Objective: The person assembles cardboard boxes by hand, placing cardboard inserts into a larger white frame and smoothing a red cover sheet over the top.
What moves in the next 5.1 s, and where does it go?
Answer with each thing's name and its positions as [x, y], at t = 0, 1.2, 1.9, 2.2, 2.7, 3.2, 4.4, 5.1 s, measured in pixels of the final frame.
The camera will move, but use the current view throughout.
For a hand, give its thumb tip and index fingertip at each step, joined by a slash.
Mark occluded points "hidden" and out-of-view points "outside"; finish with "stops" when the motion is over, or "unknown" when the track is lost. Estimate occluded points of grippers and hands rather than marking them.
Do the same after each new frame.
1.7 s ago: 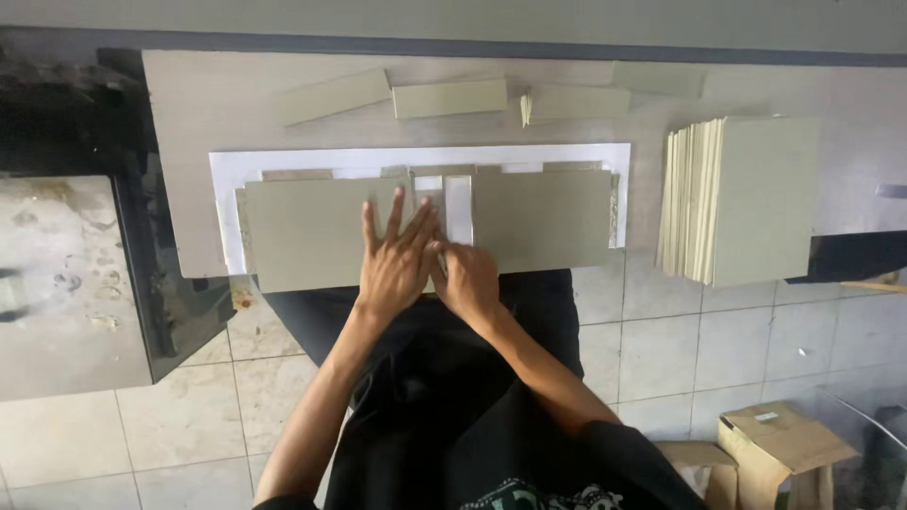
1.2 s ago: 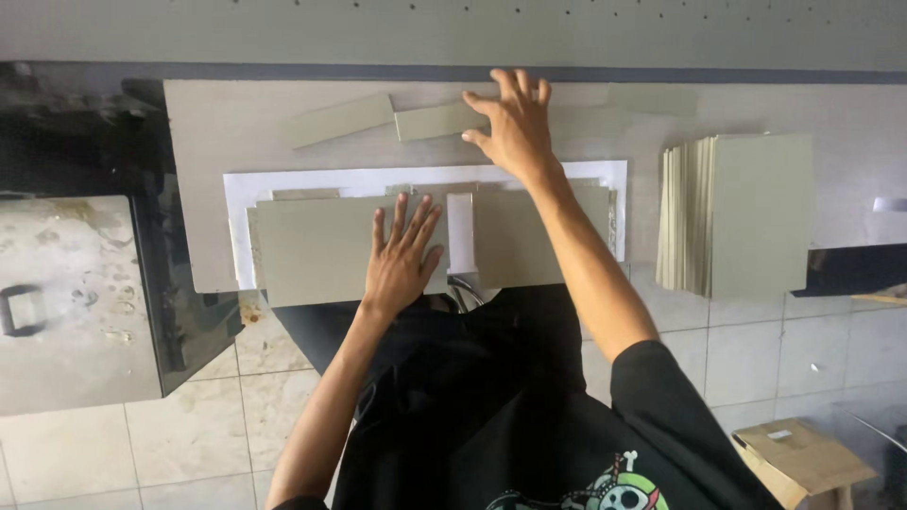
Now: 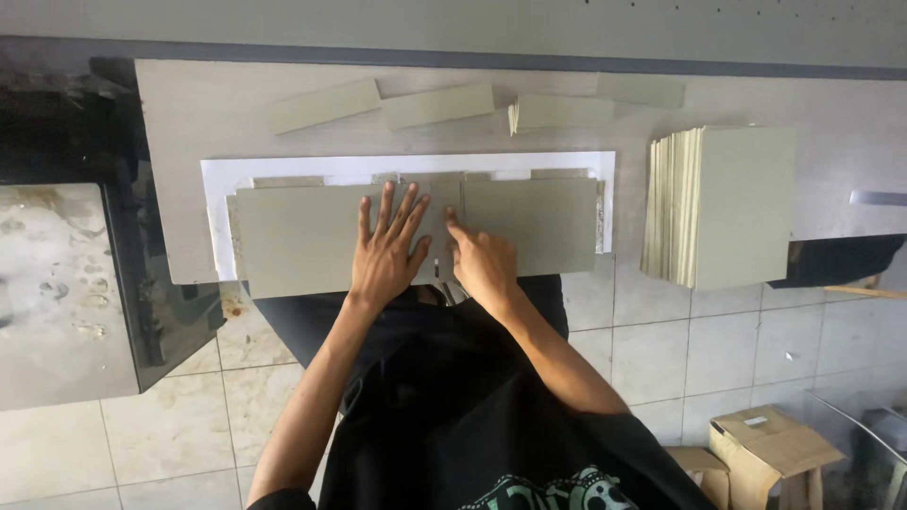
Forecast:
red cover sheet: hidden outside outside [420, 83] [419, 205] [435, 241] stops
left hand: [432, 246]/[430, 204] [259, 30]/outside outside unknown
right hand: [454, 258]/[446, 225] [511, 231]/[545, 190] [461, 168]/[491, 113] [443, 91]/[503, 73] [608, 202]/[682, 158] [600, 249]/[613, 216] [594, 236]/[599, 211] [595, 236]/[597, 205]

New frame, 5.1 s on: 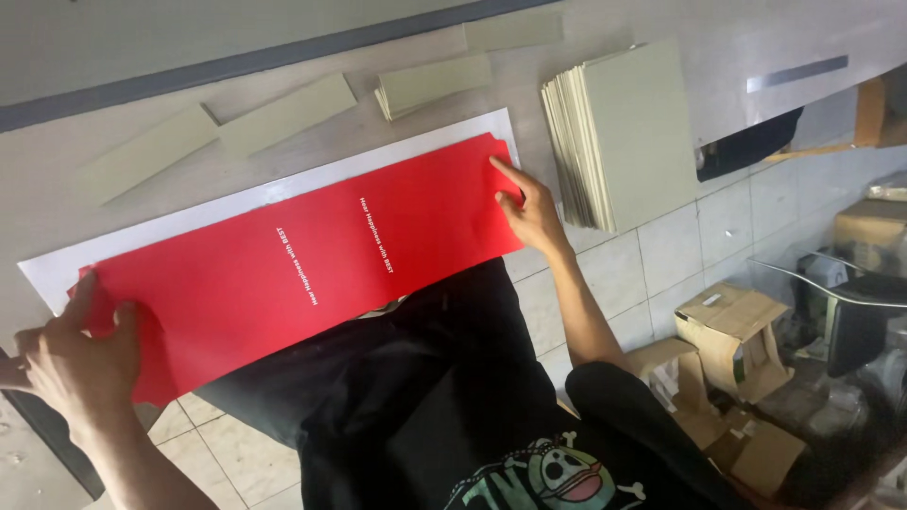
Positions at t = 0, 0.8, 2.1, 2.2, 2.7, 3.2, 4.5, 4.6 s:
large grey cardboard panel: hidden hidden hidden hidden hidden hidden [315, 227] [276, 257]
large grey cardboard panel: hidden hidden hidden hidden hidden hidden [496, 221] [523, 195]
left hand: [125, 315]/[106, 289] [309, 267]/[286, 223] [279, 241]/[265, 202] [286, 248]/[265, 208] [221, 335]/[235, 304] unknown
right hand: [500, 200]/[493, 166] [379, 238]/[386, 191] [329, 358]/[310, 298] [372, 400]/[346, 347] [477, 240]/[460, 230] unknown

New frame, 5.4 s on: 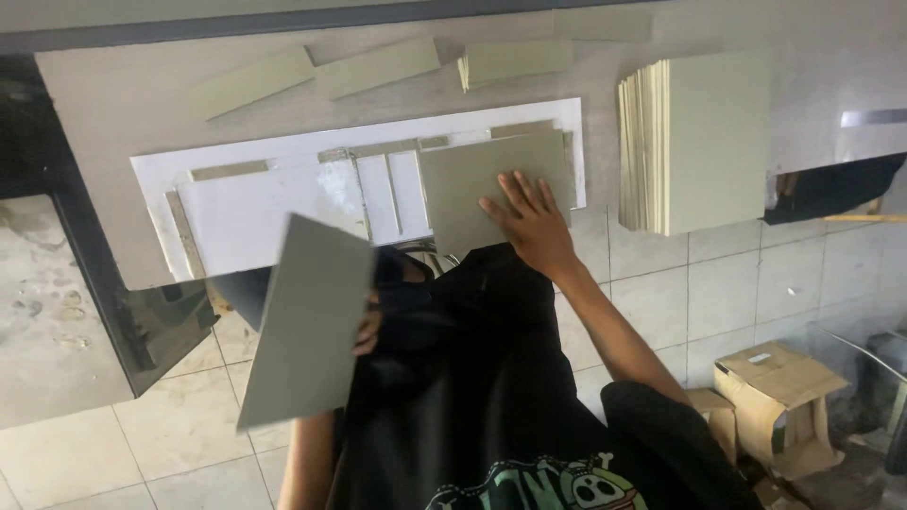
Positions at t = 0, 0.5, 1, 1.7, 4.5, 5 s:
large grey cardboard panel: [309, 320] [324, 310] [339, 305] [242, 238] [252, 225] [252, 225]
large grey cardboard panel: [496, 191] [491, 192] [477, 188] stops
left hand: [334, 298]/[372, 294] [321, 293]/[363, 277] [296, 258]/[330, 239] [329, 244]/[302, 202] unknown
right hand: [508, 236]/[479, 209] [493, 249]/[473, 186] [425, 280]/[441, 186] [336, 227]/[324, 195] [432, 226]/[408, 182] [407, 193]/[444, 138]

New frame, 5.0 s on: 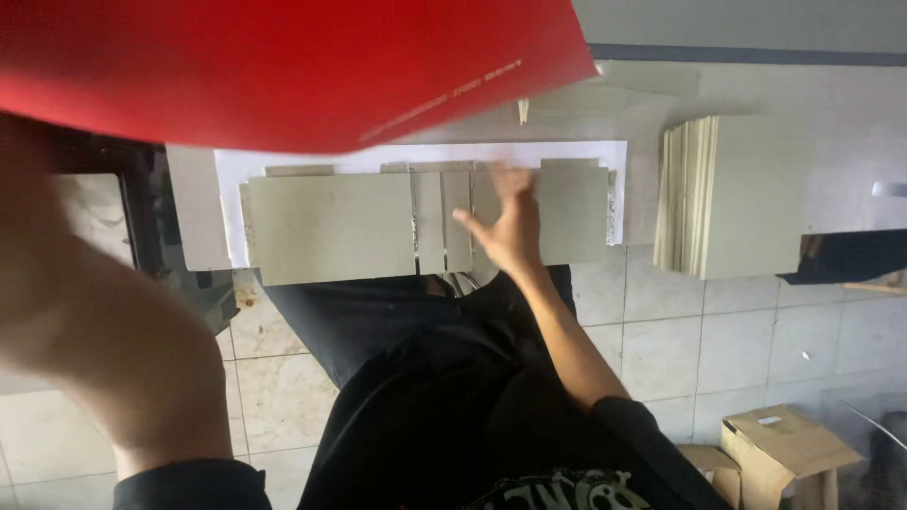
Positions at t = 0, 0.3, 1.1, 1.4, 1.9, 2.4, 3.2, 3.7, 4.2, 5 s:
red cover sheet: [298, 68] [272, 77] [447, 225] [444, 225] [440, 223] [439, 222] [440, 216] [433, 219] stops
right hand: [464, 214]/[505, 167] [557, 83]/[615, 48] [619, 238]/[640, 212] [609, 234]/[623, 210] [605, 229]/[616, 205] [599, 222]/[604, 192] [582, 219]/[607, 179] [551, 215]/[578, 181] [425, 234]/[445, 182] [433, 356]/[430, 304]

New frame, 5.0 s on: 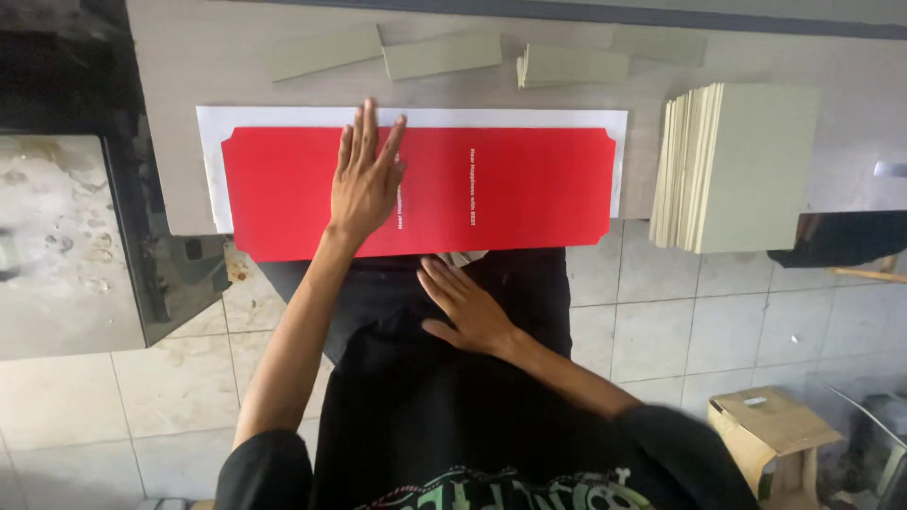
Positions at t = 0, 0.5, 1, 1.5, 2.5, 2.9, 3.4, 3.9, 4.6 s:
large grey cardboard panel: [765, 167] [765, 167] [765, 167] [779, 161] [538, 195] [533, 182] stops
large grey cardboard panel: hidden hidden hidden hidden [758, 175] [758, 175] [611, 155] [325, 206] [317, 191]
left hand: [405, 172]/[407, 130] [337, 237]/[353, 215] unknown
right hand: [422, 328]/[420, 276] [549, 229]/[538, 209] unknown

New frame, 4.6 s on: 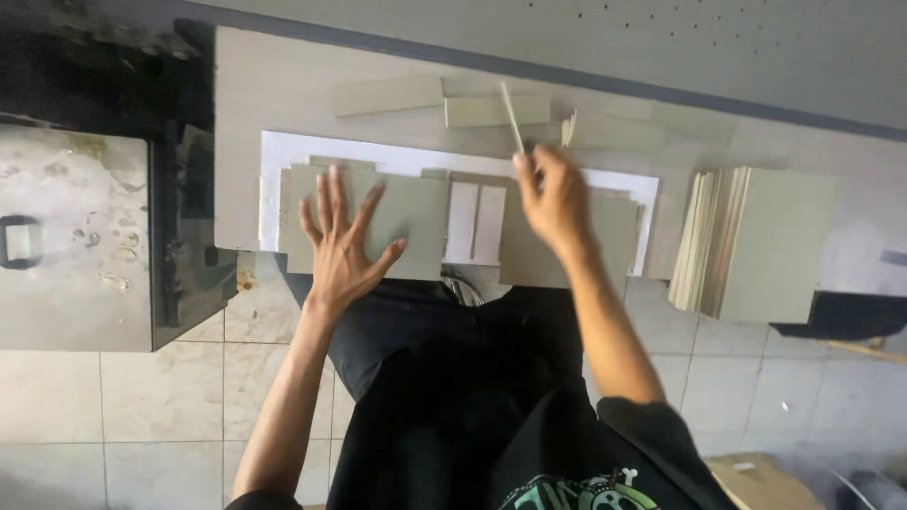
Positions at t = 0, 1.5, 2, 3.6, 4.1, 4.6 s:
red cover sheet: hidden hidden hidden [598, 36] [508, 48] [474, 202]
narrow cardboard strip: [516, 127] [457, 233] [458, 230] [458, 230] [458, 230] hidden
left hand: [414, 255]/[391, 198] [457, 262]/[471, 213] [457, 258]/[464, 205] [412, 29]/[420, 36] unknown
right hand: [510, 174]/[520, 155] [471, 262]/[493, 230] [477, 253]/[490, 226] [596, 142]/[669, 135] [680, 77]/[756, 48] [714, 220]/[736, 215]

